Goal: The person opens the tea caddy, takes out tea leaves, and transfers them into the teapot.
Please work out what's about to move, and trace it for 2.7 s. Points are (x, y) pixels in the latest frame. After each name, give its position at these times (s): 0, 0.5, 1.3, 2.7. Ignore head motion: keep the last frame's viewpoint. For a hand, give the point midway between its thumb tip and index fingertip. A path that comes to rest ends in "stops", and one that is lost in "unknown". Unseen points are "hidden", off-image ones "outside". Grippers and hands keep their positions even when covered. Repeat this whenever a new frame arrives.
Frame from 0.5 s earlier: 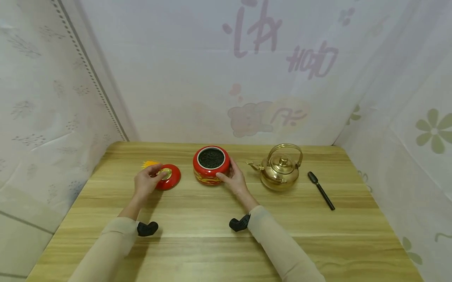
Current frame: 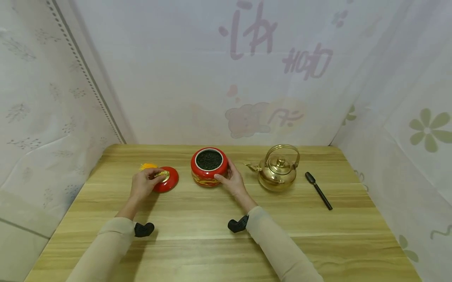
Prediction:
red tea caddy lid with gold top and tassel: (165, 179) (168, 178) (193, 155) (212, 160)
left hand: (157, 175) (159, 173) (185, 148) (206, 153)

